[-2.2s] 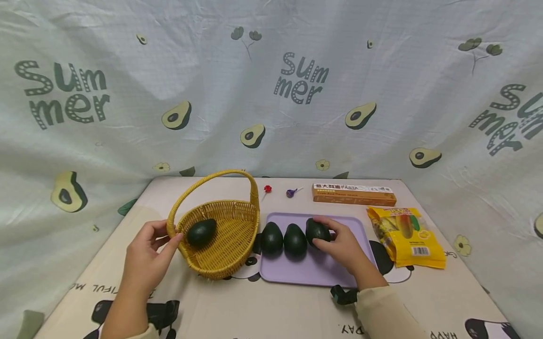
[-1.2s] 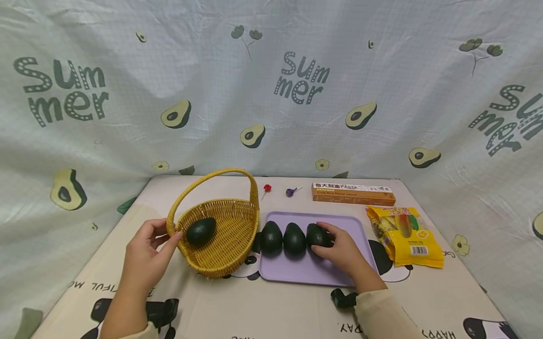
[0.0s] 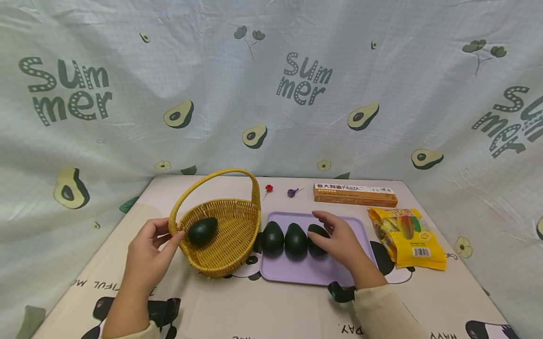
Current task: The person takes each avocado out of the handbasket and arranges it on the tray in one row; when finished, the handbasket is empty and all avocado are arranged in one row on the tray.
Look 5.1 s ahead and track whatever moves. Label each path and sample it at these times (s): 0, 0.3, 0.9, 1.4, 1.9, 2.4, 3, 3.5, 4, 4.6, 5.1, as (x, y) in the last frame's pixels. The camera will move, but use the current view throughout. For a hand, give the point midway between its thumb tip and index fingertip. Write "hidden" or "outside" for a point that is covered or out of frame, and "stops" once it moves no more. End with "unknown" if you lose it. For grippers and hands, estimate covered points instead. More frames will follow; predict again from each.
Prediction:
right hand: (306, 223) (296, 219) (279, 211) (265, 205) (253, 203) (238, 203) (221, 206) (209, 213) (202, 217) (191, 222) (190, 228)

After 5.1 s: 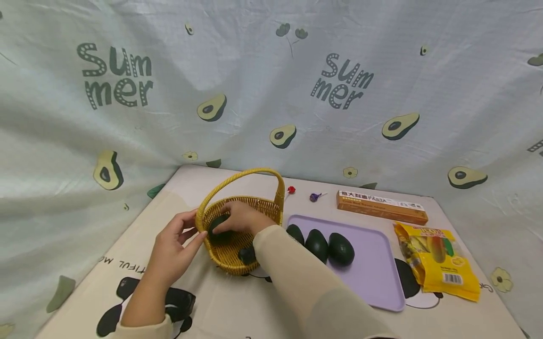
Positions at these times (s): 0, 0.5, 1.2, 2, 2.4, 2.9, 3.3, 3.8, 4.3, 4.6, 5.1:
dark green avocado: (221, 229) (220, 228) (233, 220) (248, 213) (262, 215) (289, 212) (310, 214) (347, 219) (364, 233) (367, 242) (367, 252)
right hand: (213, 221) (209, 227) (221, 216) (236, 210) (249, 211) (279, 209) (302, 209) (336, 215) (355, 227) (357, 236) (358, 248)

